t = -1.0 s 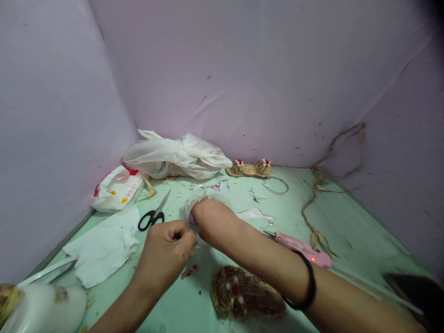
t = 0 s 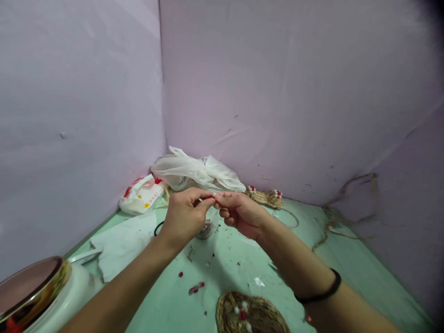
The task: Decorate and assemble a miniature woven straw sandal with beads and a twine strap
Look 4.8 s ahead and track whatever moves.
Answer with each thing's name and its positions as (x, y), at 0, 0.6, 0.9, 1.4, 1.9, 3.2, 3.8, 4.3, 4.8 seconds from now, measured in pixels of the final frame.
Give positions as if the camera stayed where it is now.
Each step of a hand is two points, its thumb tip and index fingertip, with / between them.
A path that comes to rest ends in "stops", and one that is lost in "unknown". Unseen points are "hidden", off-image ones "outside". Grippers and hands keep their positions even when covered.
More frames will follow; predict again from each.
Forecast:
small white bead: hidden hidden hidden outside outside hidden hidden hidden (231, 329)
left hand: (213, 199)/(216, 198) (221, 196)/(222, 199) (215, 196)/(217, 193) outside outside outside outside unknown
right hand: (214, 199)/(216, 200) (220, 201)/(220, 200) (229, 201)/(227, 198) outside outside outside outside outside unknown

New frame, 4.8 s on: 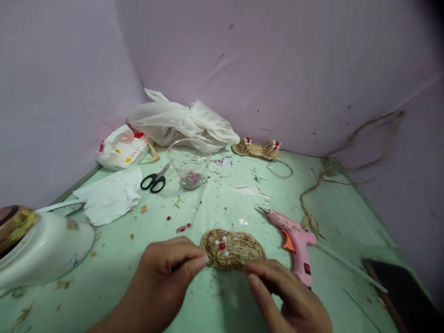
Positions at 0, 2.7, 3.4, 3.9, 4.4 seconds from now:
small white bead: (207, 259) hidden (236, 288) (231, 298) (223, 275)
left hand: (209, 263)/(212, 282) (229, 299)/(212, 322) (235, 288)/(219, 314) (235, 284)/(215, 319) (219, 274)/(226, 276)

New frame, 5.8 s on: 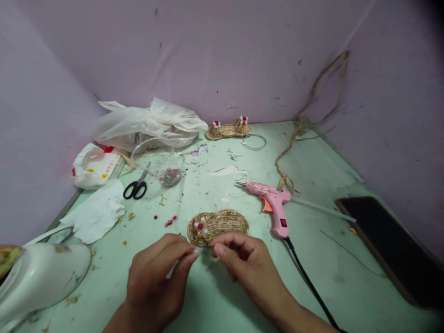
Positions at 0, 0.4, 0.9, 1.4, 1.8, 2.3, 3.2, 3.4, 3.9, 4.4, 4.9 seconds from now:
woven straw sandal with bead flower: (218, 227) (219, 225) (220, 224) (221, 224) (217, 226) (204, 230) (211, 229) (216, 228) (218, 241) stops
small white bead: (197, 250) (196, 236) (199, 233) (199, 233) (199, 235) hidden hidden hidden hidden hidden hidden
left hand: (192, 252)/(197, 255) (193, 236)/(196, 237) (195, 235)/(200, 237) (195, 235)/(196, 233) (196, 240)/(195, 239) (196, 245)/(201, 246) (199, 246)/(200, 245) (197, 246)/(195, 248) (205, 210)/(209, 206) (214, 205)/(206, 210) (217, 205)/(208, 212)
right hand: (214, 245)/(212, 249) (214, 247)/(203, 233) (214, 247)/(202, 236) (214, 248)/(203, 235) (212, 245)/(206, 234) (196, 238)/(213, 220) (220, 231)/(227, 221) (236, 219)/(230, 208) (246, 239)/(242, 236) (222, 214)/(228, 210) (219, 214)/(230, 207)

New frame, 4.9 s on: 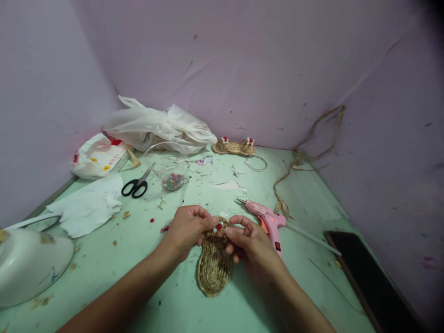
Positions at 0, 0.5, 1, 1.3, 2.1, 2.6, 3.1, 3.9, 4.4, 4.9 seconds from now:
woven straw sandal with bead flower: (215, 258) (214, 258) (215, 256) (217, 256) (216, 247) (218, 247) (220, 247) stops
left hand: (220, 218)/(210, 223) (220, 220)/(210, 222) (217, 212)/(209, 222) (209, 219)/(202, 222) (209, 251)/(204, 251) (192, 243)/(194, 241) (174, 235)/(172, 248) (198, 259)/(210, 232) (205, 245)/(225, 221) (205, 239)/(227, 218)
right hand: (223, 228)/(231, 222) (223, 229)/(231, 222) (225, 226)/(230, 221) (239, 224)/(239, 221) (228, 251)/(228, 236) (234, 252)/(225, 244) (252, 250)/(246, 251) (234, 267)/(226, 257) (234, 262)/(227, 258) (233, 259)/(225, 262)

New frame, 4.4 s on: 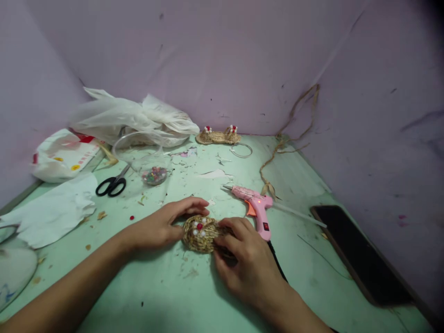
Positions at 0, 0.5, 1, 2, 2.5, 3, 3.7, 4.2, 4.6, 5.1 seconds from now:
woven straw sandal with bead flower: (208, 234) (210, 235) (210, 239) (209, 242) (201, 250) (205, 245) (204, 247) (205, 249) stops
left hand: (188, 235)/(210, 208) (189, 229)/(212, 205) (181, 235)/(203, 211) (197, 215)/(204, 223) (207, 229)/(199, 233) (217, 241)/(214, 244) (217, 243)/(218, 239) (217, 246)/(217, 244) (218, 252)/(219, 247) (217, 249)/(219, 243)
right hand: (221, 249)/(214, 246) (220, 246)/(212, 250) (256, 253)/(246, 242) (232, 252)/(217, 251) (222, 237)/(224, 231) (219, 240)/(224, 218) (222, 244)/(223, 221) (217, 252)/(220, 225) stops

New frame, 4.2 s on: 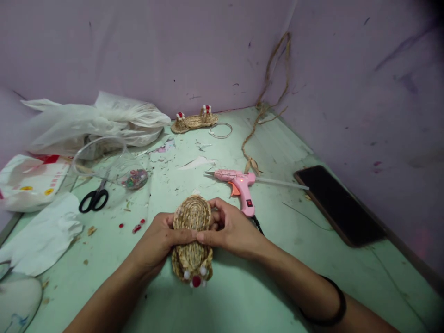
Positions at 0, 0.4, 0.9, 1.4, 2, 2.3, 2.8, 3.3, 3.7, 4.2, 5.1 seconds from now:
left hand: (201, 236)/(202, 233) (202, 241)/(204, 236) (201, 238)/(204, 231) (201, 237)/(204, 230) (202, 236)/(201, 232) (201, 239)/(203, 231) (202, 239)/(200, 234) (201, 240)/(198, 235) (203, 248)/(198, 241) (202, 239)/(201, 232) (199, 237)/(202, 226)
right hand: (201, 242)/(202, 215) (204, 245)/(203, 219) (202, 243)/(201, 219) (203, 241)/(205, 218) (203, 242)/(202, 218) (202, 244)/(200, 221) (201, 237)/(200, 218) (202, 245)/(200, 223) (203, 242)/(197, 219) (202, 243)/(201, 223) (197, 242)/(203, 225)

